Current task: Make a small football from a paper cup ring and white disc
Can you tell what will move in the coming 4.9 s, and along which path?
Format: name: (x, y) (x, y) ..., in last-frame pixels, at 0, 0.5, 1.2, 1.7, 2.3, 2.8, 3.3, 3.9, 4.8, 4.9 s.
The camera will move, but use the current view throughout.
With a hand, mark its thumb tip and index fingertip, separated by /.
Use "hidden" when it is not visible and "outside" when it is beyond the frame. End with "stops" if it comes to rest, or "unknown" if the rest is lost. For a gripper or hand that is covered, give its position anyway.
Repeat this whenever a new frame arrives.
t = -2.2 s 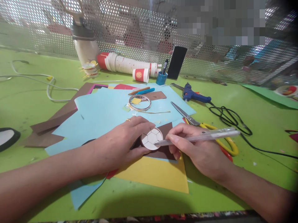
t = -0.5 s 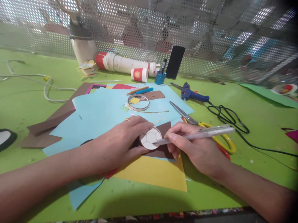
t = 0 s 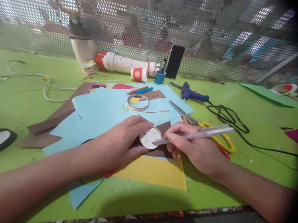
right hand: (164, 134)/(167, 142) (164, 133)/(169, 143) (165, 135)/(168, 145) (165, 134)/(168, 144) (165, 133)/(168, 143) (165, 137)/(170, 147) (165, 134)/(168, 144) (166, 139)/(170, 148) stops

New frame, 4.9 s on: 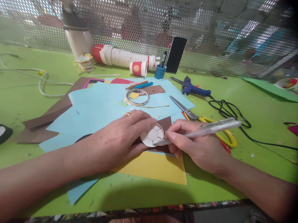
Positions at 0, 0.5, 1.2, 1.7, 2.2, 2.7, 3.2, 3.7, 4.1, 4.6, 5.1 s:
white disc with football pattern on cup ring: (152, 135) (153, 136) (154, 136) (150, 134) (148, 136) (147, 136) (147, 132) (146, 130) (149, 131) (152, 130) (164, 114)
silver pen: (198, 134) (200, 136) hidden (221, 120) (193, 123) (168, 116) stops
left hand: (151, 140)/(158, 129) (151, 141)/(160, 128) (150, 142)/(161, 128) (146, 144)/(154, 125) (146, 149)/(155, 127) (145, 149)/(154, 126) (147, 144)/(147, 124) (149, 143)/(143, 125) (152, 144)/(149, 125) (153, 146)/(153, 120) (104, 78)/(111, 75)
right hand: (166, 135)/(171, 145) (164, 136)/(169, 146) (168, 132)/(171, 142) (176, 110)/(173, 102) (173, 114)/(166, 101) (184, 105)/(174, 93) (171, 113)/(165, 112) (168, 117)/(162, 116) (165, 121)/(159, 117) (158, 127)/(154, 119) (170, 113)/(167, 108)

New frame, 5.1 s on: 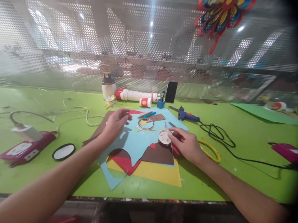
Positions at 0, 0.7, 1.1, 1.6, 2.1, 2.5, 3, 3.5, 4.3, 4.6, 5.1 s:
white disc with football pattern on cup ring: (165, 137) (167, 136) (167, 134) (158, 134) stops
light blue paper sheet with round cutout: (129, 140) (134, 150) (135, 152) (132, 147) (135, 151) (126, 135) (126, 139) (133, 149) (137, 149) (137, 155) (127, 142)
left hand: (128, 116)/(131, 112) (139, 139)/(137, 137) (142, 141)/(140, 139) (133, 125)/(137, 124) (143, 140)/(144, 138) (144, 154)/(145, 144) (125, 120)/(125, 117) (139, 138)/(143, 138) (141, 133)/(140, 138) (145, 145)/(147, 144) (123, 118)/(122, 113)
right hand: (168, 136)/(167, 132) (171, 135)/(171, 130) (170, 131)/(170, 129) (161, 131)/(162, 128) (160, 132)/(162, 130) (154, 147)/(153, 146) (154, 147)/(155, 151) (155, 143)/(154, 145) (157, 143)/(155, 146) (162, 136)/(159, 139) (154, 148)/(150, 151)

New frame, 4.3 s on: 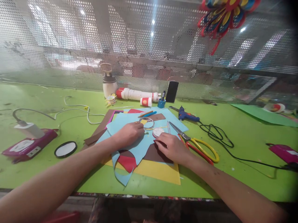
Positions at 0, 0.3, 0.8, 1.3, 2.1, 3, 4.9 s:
light blue paper sheet with round cutout: (137, 147) (139, 153) (131, 140) (128, 138) (127, 136) (127, 138) (129, 138)
left hand: (142, 132)/(141, 137) (145, 144)/(147, 142) (124, 116)/(123, 111) (116, 118)/(114, 116) (107, 131)/(105, 129) (113, 130)/(110, 134) (114, 129)/(115, 128)
right hand: (157, 142)/(155, 145) (162, 135)/(160, 138) (154, 147)/(151, 150) (152, 152)/(147, 154) (150, 151)/(148, 155) (150, 151)/(149, 155) (144, 154)/(143, 159)

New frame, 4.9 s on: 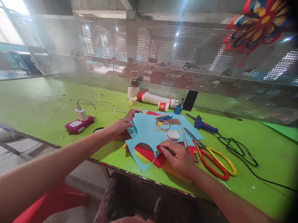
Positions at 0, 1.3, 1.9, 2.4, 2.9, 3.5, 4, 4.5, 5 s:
small red paper hexagon: hidden hidden hidden hidden hidden (170, 149) (144, 178) (133, 185) (135, 185)
light green paper sheet: hidden hidden hidden (128, 139) (125, 133) (130, 155) (131, 164) stops
light blue paper sheet with round cutout: (147, 134) (154, 122) (152, 124) (152, 123) (150, 123) (146, 136) stops
dark brown paper sheet: (169, 152) (179, 150) (182, 151) (183, 150) (182, 150) (179, 152) (177, 153) stops
red paper sheet: (148, 155) (144, 142) (142, 142) (143, 141) (142, 140) (167, 159) stops
left hand: (136, 124)/(137, 123) (141, 105)/(145, 112) unknown
right hand: (161, 148)/(159, 152) (149, 153)/(145, 156) (153, 144)/(149, 145) (154, 143)/(150, 144) (155, 144)/(152, 144) (170, 148)/(170, 153) (151, 183)/(143, 179) (137, 192)/(133, 183) (140, 190)/(137, 180)

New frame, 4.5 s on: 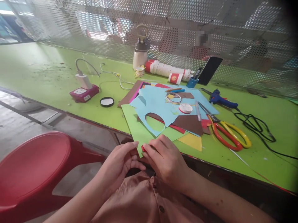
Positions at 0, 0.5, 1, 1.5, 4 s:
scissors with red and yellow handles: (219, 124) (219, 124) (219, 124) (219, 124) (204, 207)
left hand: (142, 144)/(146, 150) (148, 149)/(152, 148) (147, 149)/(150, 150) (146, 150)/(148, 153) (149, 151)/(143, 156)
right hand: (147, 154)/(143, 147) (150, 152)/(147, 145) (148, 149)/(143, 149) (148, 149)/(142, 149) outside/(197, 208)

